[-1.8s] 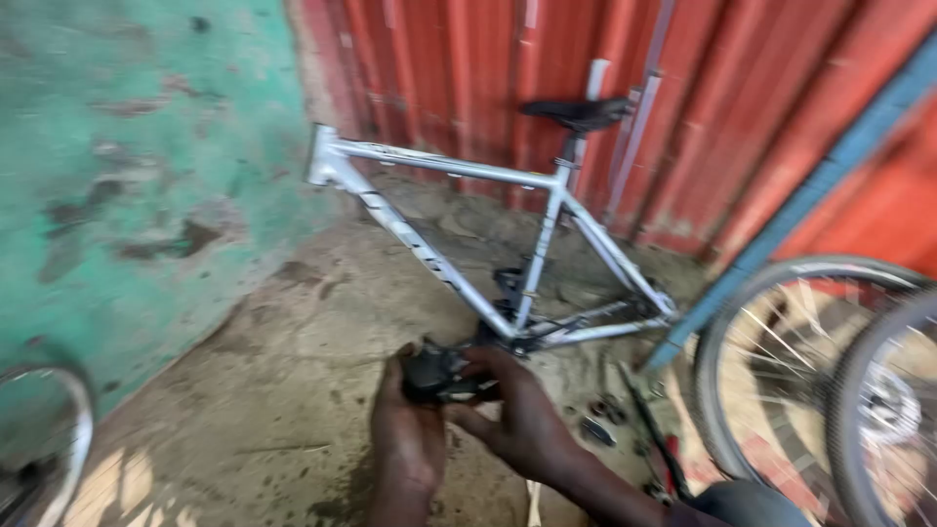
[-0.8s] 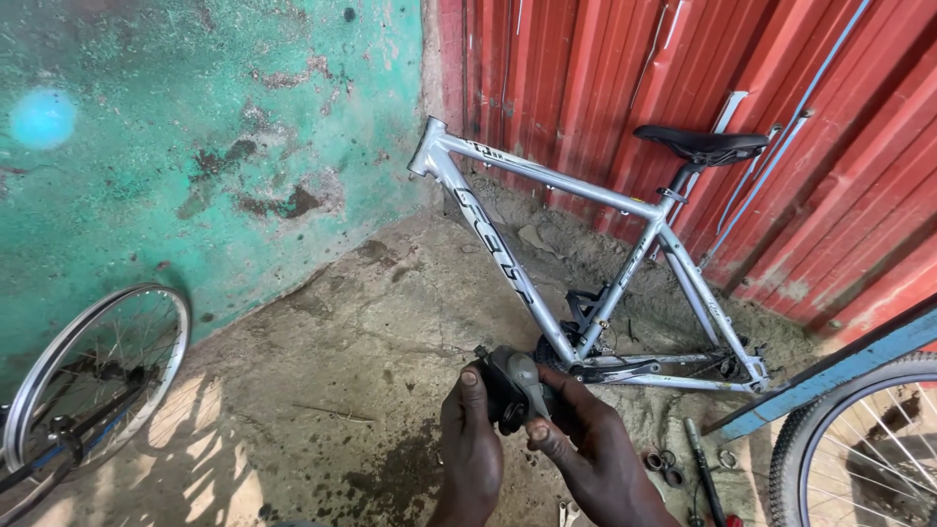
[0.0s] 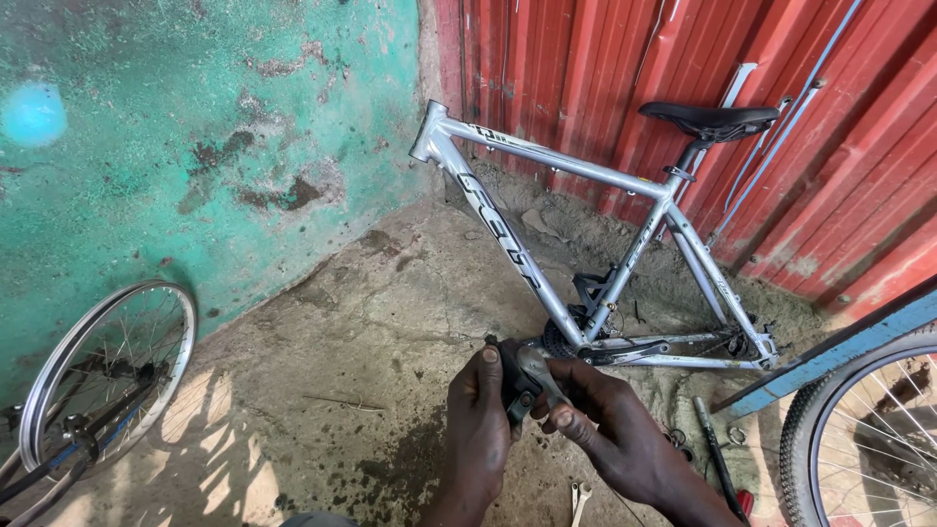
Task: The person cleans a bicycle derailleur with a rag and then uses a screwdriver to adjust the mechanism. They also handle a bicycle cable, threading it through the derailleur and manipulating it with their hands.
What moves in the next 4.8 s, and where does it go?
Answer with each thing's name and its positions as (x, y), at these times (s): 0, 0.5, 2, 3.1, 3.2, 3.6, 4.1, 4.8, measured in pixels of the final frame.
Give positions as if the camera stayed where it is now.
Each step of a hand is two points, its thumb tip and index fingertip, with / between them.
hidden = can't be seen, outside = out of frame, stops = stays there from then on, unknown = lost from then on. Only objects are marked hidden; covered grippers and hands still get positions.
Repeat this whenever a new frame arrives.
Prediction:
black bicycle gear shifter with grey levers: (524, 376) (525, 383) (533, 386) (559, 382) (566, 371) (589, 362) (574, 379) (566, 362)
left hand: (490, 351)/(527, 376) (489, 353)/(517, 385) (484, 342)/(544, 371) (467, 345)/(527, 380) (481, 350)/(540, 364) (556, 403)/(548, 378) (534, 388)/(525, 329) (519, 370)/(514, 336)
right hand: (552, 410)/(531, 379) (564, 404)/(544, 399) (534, 438)/(539, 330) (534, 420)/(549, 353) (545, 408)/(554, 346) (575, 380)/(579, 329) (560, 404)/(554, 353) (548, 393)/(557, 390)

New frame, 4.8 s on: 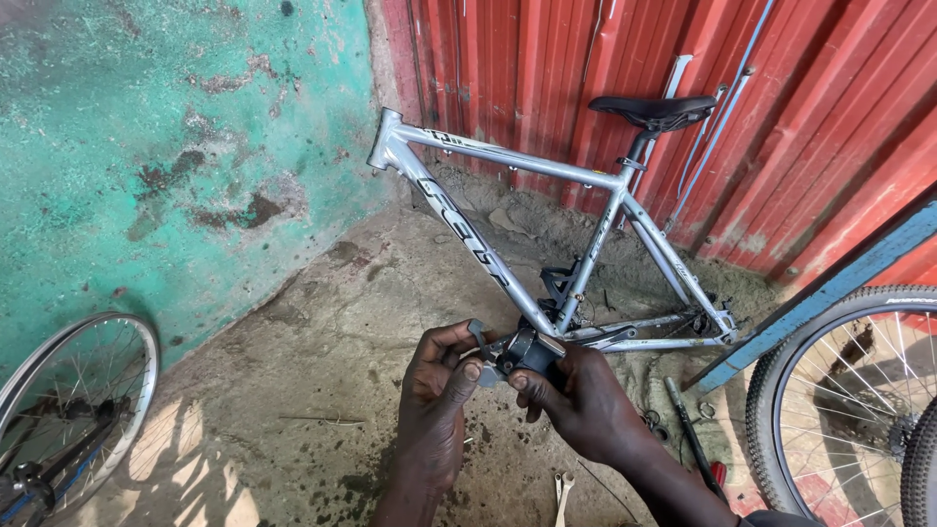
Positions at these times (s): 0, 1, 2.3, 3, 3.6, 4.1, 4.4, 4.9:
black bicycle gear shifter with grey levers: (527, 354) (533, 375) (531, 374) (538, 370) (542, 374) (528, 393) (542, 369) (531, 378)
left hand: (479, 366)/(474, 334) (525, 412)/(493, 347) (526, 388)/(485, 359) (465, 377)/(527, 328) (454, 361)/(526, 333) (450, 355)/(513, 338) (472, 380)/(528, 330) (446, 358)/(516, 339)
right hand: (513, 386)/(522, 382) (528, 401)/(517, 346) (512, 395)/(522, 354) (520, 401)/(517, 361) (520, 412)/(512, 386) (510, 425)/(497, 385) (525, 395)/(513, 371) (513, 413)/(505, 382)

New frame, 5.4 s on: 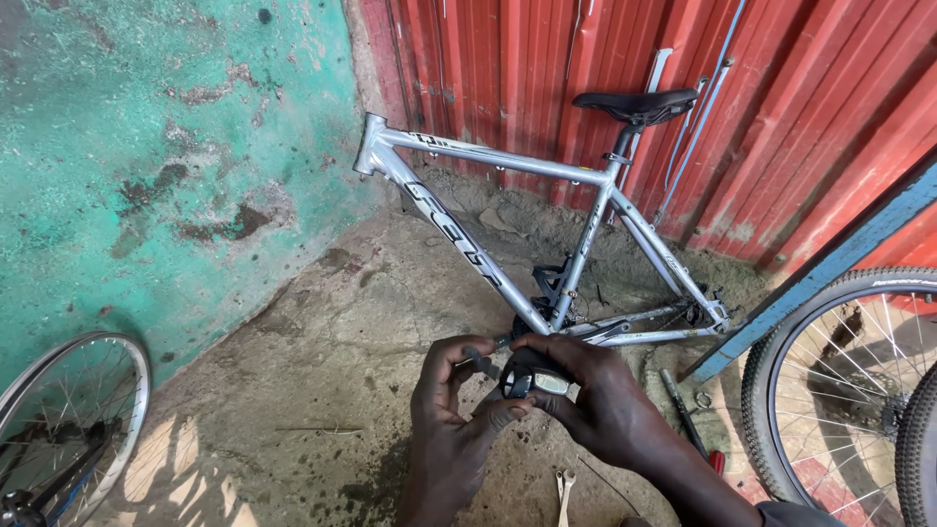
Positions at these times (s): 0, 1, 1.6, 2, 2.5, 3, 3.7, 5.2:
black bicycle gear shifter with grey levers: (531, 375) (533, 379) (538, 380) (528, 397) (535, 379) (523, 406) (541, 383) (520, 395)
left hand: (532, 408)/(494, 356) (528, 412)/(483, 337) (506, 403)/(490, 322) (447, 380)/(517, 339) (458, 393)/(509, 334) (444, 362)/(498, 353) (536, 411)/(498, 359) (443, 371)/(513, 352)
right hand: (525, 402)/(516, 354) (531, 408)/(519, 354) (522, 412)/(517, 359) (516, 428)/(511, 376) (515, 412)/(512, 361) (509, 436)/(497, 384) (529, 406)/(521, 355) (501, 434)/(493, 387)

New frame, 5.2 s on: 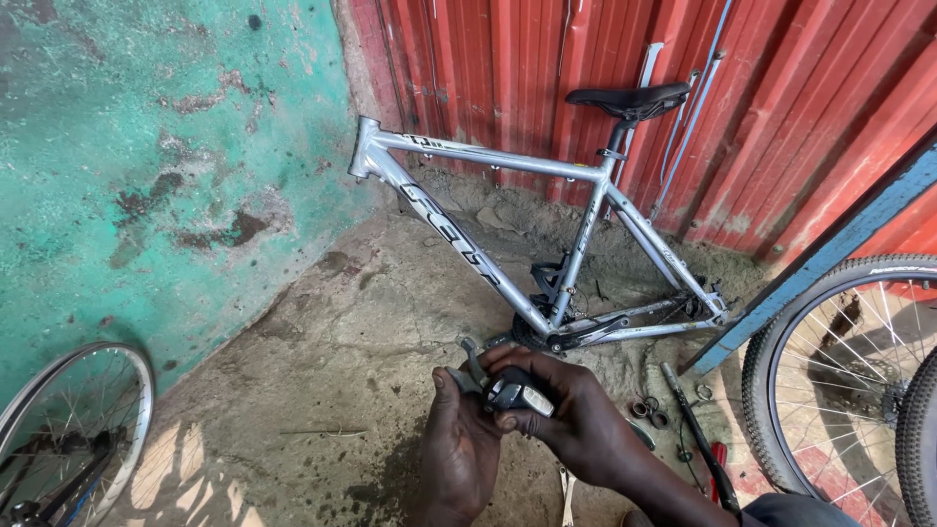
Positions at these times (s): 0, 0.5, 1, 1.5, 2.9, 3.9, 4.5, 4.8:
black bicycle gear shifter with grey levers: (515, 392) (531, 379) (531, 384) (547, 385) (559, 360) (527, 385) (532, 383) (532, 391)
left hand: (438, 369)/(509, 349) (464, 388)/(506, 354) (459, 375)/(491, 343) (546, 422)/(508, 353) (520, 393)/(531, 341) (460, 388)/(511, 347) (532, 413)/(497, 339) (537, 419)/(496, 370)
right hand: (497, 432)/(488, 384) (512, 401)/(506, 358) (515, 417)/(508, 367) (542, 417)/(528, 361) (542, 388)/(530, 348) (514, 415)/(509, 368) (526, 412)/(521, 358) (531, 415)/(522, 360)

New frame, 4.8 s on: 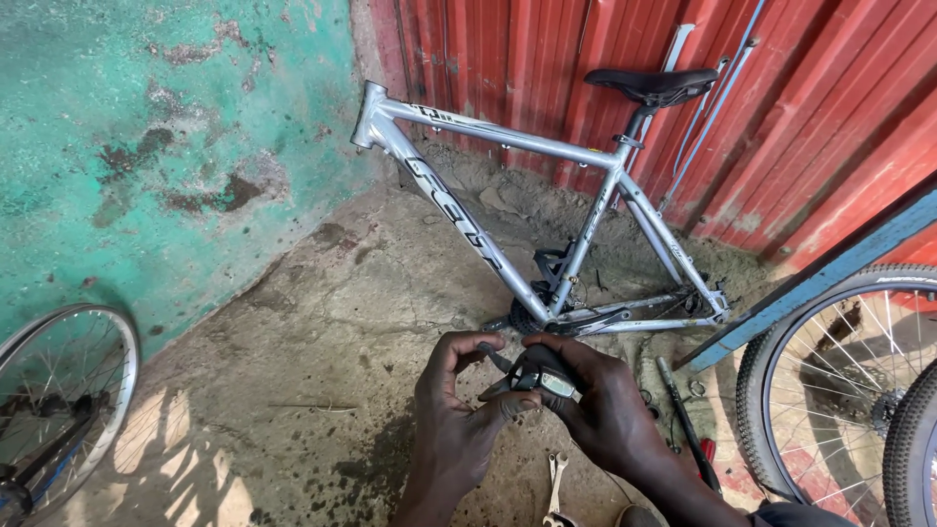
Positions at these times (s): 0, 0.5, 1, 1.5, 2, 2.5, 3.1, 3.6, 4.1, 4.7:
black bicycle gear shifter with grey levers: (539, 375) (532, 375) (536, 377) (541, 381) (544, 358) (516, 395) (524, 384) (544, 360) (539, 368) (551, 351)
left hand: (544, 403)/(502, 351) (542, 402)/(489, 334) (544, 414)/(494, 320) (548, 420)/(503, 339) (515, 389)/(500, 319) (452, 346)/(528, 348) (453, 357)/(519, 346) (525, 385)/(498, 314) (526, 391)/(495, 332) (498, 367)/(518, 325)
right hand: (535, 398)/(529, 343) (520, 402)/(519, 350) (543, 396)/(527, 334) (549, 400)/(533, 342) (527, 394)/(525, 338) (506, 420)/(502, 381) (512, 413)/(502, 362) (530, 384)/(529, 336) (524, 396)/(525, 344) (533, 380)/(525, 344)

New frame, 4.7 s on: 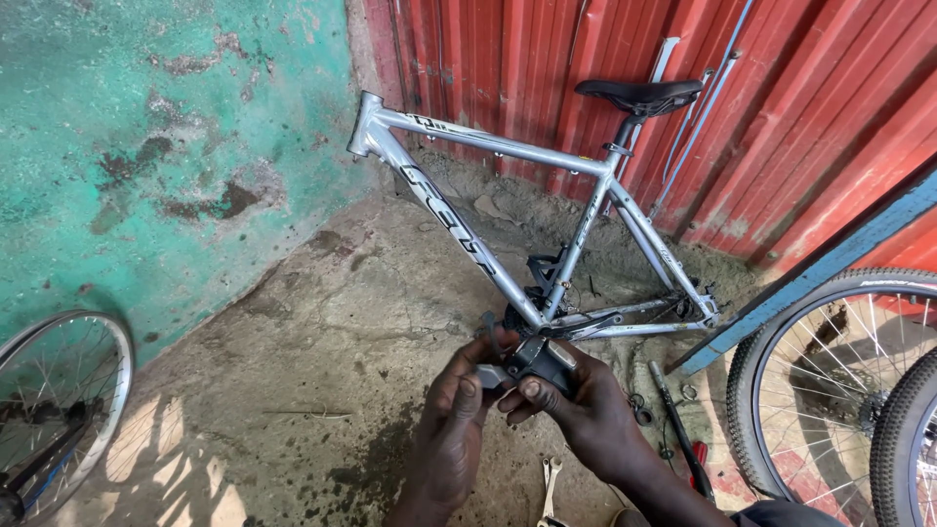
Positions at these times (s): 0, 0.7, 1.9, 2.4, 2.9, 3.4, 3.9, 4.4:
black bicycle gear shifter with grey levers: (537, 363) (528, 369) (530, 386) (528, 387) (533, 391) (565, 432) (554, 427) (581, 441)
left hand: (483, 380)/(505, 337) (448, 370)/(505, 343) (525, 421)/(492, 340) (528, 426)/(484, 341) (488, 410)/(511, 334) (564, 525)/(568, 377) (553, 495)/(556, 376) outside/(587, 396)
right hand: (520, 392)/(513, 356) (512, 397)/(501, 365) (537, 416)/(522, 351) (530, 415)/(520, 352) (515, 417)/(506, 366) (566, 450)/(533, 405) (536, 447)/(528, 388) (544, 449)/(526, 383)

